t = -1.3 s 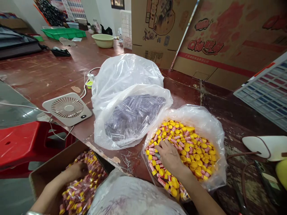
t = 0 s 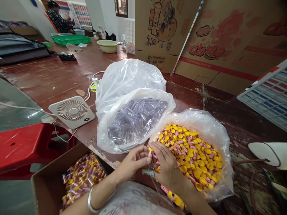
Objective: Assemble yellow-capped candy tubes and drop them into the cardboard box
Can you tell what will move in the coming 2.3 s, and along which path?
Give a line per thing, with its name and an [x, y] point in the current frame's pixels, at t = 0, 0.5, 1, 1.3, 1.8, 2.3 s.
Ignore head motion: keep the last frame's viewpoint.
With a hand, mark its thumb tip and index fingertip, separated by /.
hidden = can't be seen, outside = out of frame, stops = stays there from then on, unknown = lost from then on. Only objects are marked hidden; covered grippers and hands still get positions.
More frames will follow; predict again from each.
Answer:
yellow-capped candy tube: [150, 153] [121, 141] [120, 148] [138, 162] [143, 159] [130, 132]
yellow-capped candy tube: hidden hidden hidden [161, 149] [151, 157] hidden
left hand: [153, 159]/[153, 155] [117, 140]/[122, 141] [129, 148]/[133, 141] [150, 164]/[151, 158] [158, 164]/[157, 164] [125, 132]/[126, 133]
right hand: [154, 160]/[149, 145] [165, 152]/[158, 147] [157, 156]/[154, 156] [162, 153]/[160, 147] [152, 164]/[147, 152] [166, 164]/[156, 162]

